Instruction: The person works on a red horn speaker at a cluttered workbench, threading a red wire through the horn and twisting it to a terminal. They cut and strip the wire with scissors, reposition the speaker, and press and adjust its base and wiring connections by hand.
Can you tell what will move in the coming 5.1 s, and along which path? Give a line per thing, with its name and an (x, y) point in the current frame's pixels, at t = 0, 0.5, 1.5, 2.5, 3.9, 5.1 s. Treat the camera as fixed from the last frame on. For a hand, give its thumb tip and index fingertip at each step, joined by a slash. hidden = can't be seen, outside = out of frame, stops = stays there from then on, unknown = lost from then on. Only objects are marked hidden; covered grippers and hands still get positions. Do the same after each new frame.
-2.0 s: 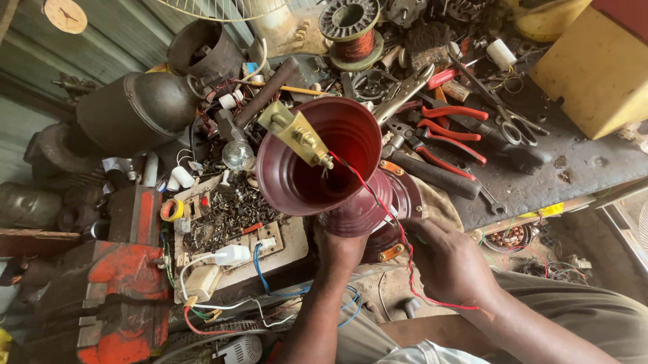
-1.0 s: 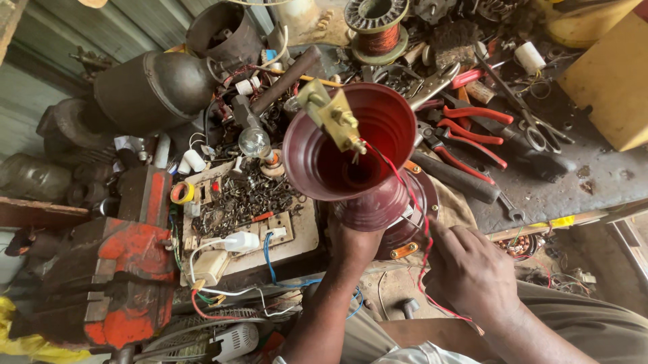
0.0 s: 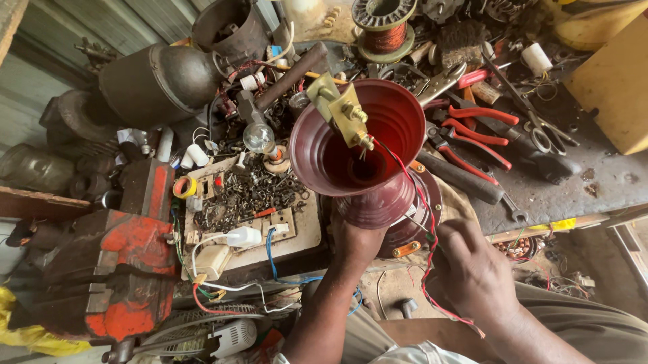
dark red horn speaker with bracket and wire: hidden hidden (368, 169) (366, 168) (366, 169) (338, 164)
green-handled screwdriver: (432, 237) (434, 235) (428, 232) (426, 233) (433, 240) (410, 230)
right hand: (435, 252)/(437, 225) (437, 247)/(438, 228) (432, 243)/(435, 220) (431, 249)/(435, 228) (430, 251)/(442, 229) (417, 255)/(409, 233)

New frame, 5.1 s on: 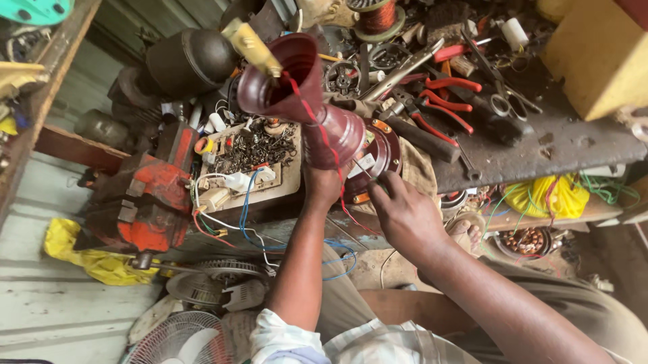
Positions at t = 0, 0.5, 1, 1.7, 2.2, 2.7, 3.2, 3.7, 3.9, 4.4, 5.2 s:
dark red horn speaker with bracket and wire: (319, 123) (337, 141) (364, 140) (356, 126) (359, 126) (357, 128) (356, 127) (355, 123) (352, 123) (342, 128) (333, 129)
green-handled screwdriver: (375, 182) (390, 191) (397, 188) (394, 182) (399, 182) (397, 183) (395, 185) (393, 179) (396, 180) (409, 210) (402, 215)
left hand: (359, 154)/(336, 128) (362, 171)/(346, 149) (373, 169)/(354, 145) (372, 159)/(351, 133) (374, 159)/(351, 131) (373, 161)/(349, 132) (374, 162)/(349, 131) (376, 158)/(349, 126) (376, 160)/(350, 128) (362, 169)/(344, 134) (351, 149)/(345, 118)
right hand: (380, 205)/(373, 184) (396, 226)/(383, 190) (404, 206)/(394, 187) (396, 193)/(398, 176) (399, 189)/(404, 175) (395, 190)/(401, 175) (394, 192)/(402, 179) (394, 188)/(398, 176) (395, 186)/(401, 176) (407, 222)/(412, 210) (401, 223)/(404, 210)

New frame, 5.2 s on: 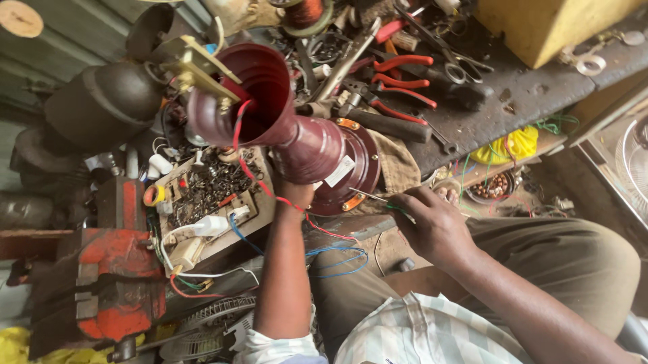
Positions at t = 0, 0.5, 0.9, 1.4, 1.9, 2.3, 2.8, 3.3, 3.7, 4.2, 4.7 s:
dark red horn speaker with bracket and wire: (294, 138) (314, 127) (318, 129) (322, 131) (320, 131) (326, 131) (339, 124) (333, 116) (340, 115) (342, 111) (337, 116)
green-handled screwdriver: (392, 206) (424, 130) (369, 99) (371, 95) hidden hidden hidden hidden (374, 111) (367, 120) (375, 123)
left hand: (319, 152)/(303, 123) (324, 152)/(306, 123) (326, 151)/(312, 121) (333, 153)/(318, 128) (328, 153)/(314, 124) (334, 154)/(317, 121) (342, 146)/(329, 117) (327, 130)/(323, 99) (325, 118)/(328, 89) (338, 126)/(337, 100) (336, 127)/(330, 95)
right hand: (394, 214)/(392, 201) (423, 135)/(446, 100) (362, 102)/(354, 62) (366, 100)/(359, 64) (339, 93)/(331, 57) (333, 92)/(323, 75) (343, 75)/(331, 71) (335, 89)/(329, 88) (371, 102)/(348, 87) (362, 109)/(345, 94) (367, 115)/(357, 92)

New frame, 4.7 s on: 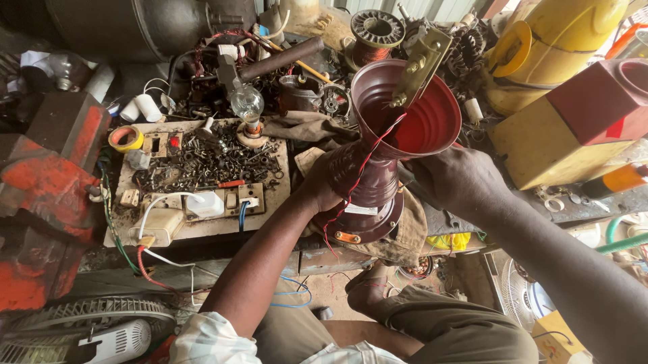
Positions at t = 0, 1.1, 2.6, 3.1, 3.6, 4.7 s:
right hand: (410, 170)/(409, 148) (418, 163)/(412, 142) (423, 165)/(423, 139) (419, 164)/(420, 149) (398, 187)/(397, 166) (396, 195)/(392, 178)

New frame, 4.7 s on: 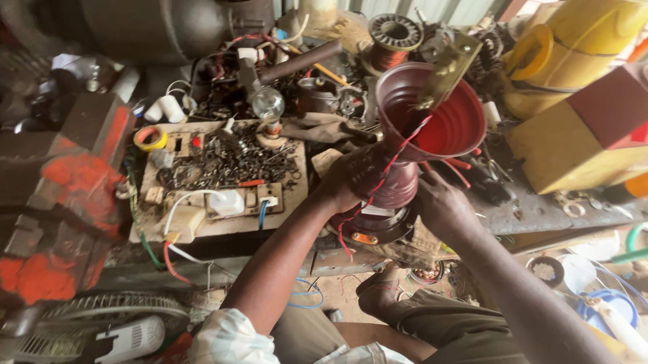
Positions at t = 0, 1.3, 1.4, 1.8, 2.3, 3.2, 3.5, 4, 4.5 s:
dark red horn speaker with bracket and wire: (400, 160) (371, 166) (375, 167) (392, 171) stops
left hand: (390, 168)/(397, 144) (372, 177)/(377, 155) (374, 178)/(381, 153) (352, 223)/(341, 192) (363, 298)/(362, 296) (268, 204)/(267, 203) (267, 213)/(265, 202) (276, 215)/(277, 209) (300, 222)/(297, 220)
right hand: (412, 197)/(408, 180) (402, 250)/(407, 240) (403, 273)/(406, 262) (388, 276)/(388, 269) (367, 297)/(357, 280) (371, 305)/(370, 296) (380, 306)/(376, 296) (381, 300)/(376, 291) (412, 287)/(414, 275)

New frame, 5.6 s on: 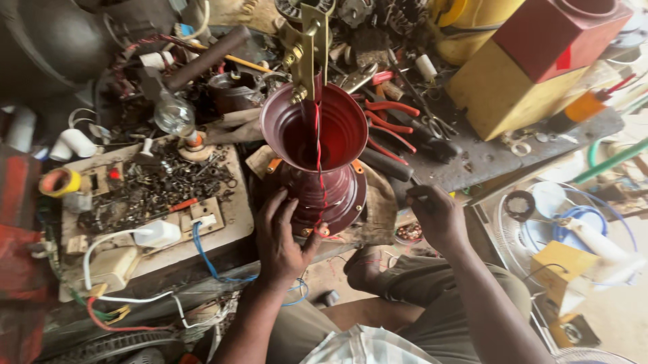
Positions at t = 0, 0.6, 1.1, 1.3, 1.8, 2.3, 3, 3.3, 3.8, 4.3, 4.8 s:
green-handled screwdriver: hidden hidden hidden hidden hidden hidden hidden hidden (408, 281) (445, 243) (445, 228)
left hand: (323, 226)/(292, 198) (321, 227)/(296, 202) (319, 230)/(299, 206) (319, 230)/(299, 205) (321, 231)/(300, 205) (317, 244)/(298, 226) (127, 233)/(138, 213) (32, 101)/(37, 103) (272, 210)/(258, 193) (340, 237)/(301, 198) (312, 243)/(294, 215)
right hand: (408, 200)/(410, 193) (385, 160)/(382, 151) (426, 176)/(424, 172) (428, 171)/(429, 160) (415, 179)/(432, 180) (453, 207)/(457, 205) (366, 253)/(364, 245) (372, 235)/(369, 226) (410, 247)/(405, 237) (446, 246)/(459, 220) (430, 240)/(456, 206)

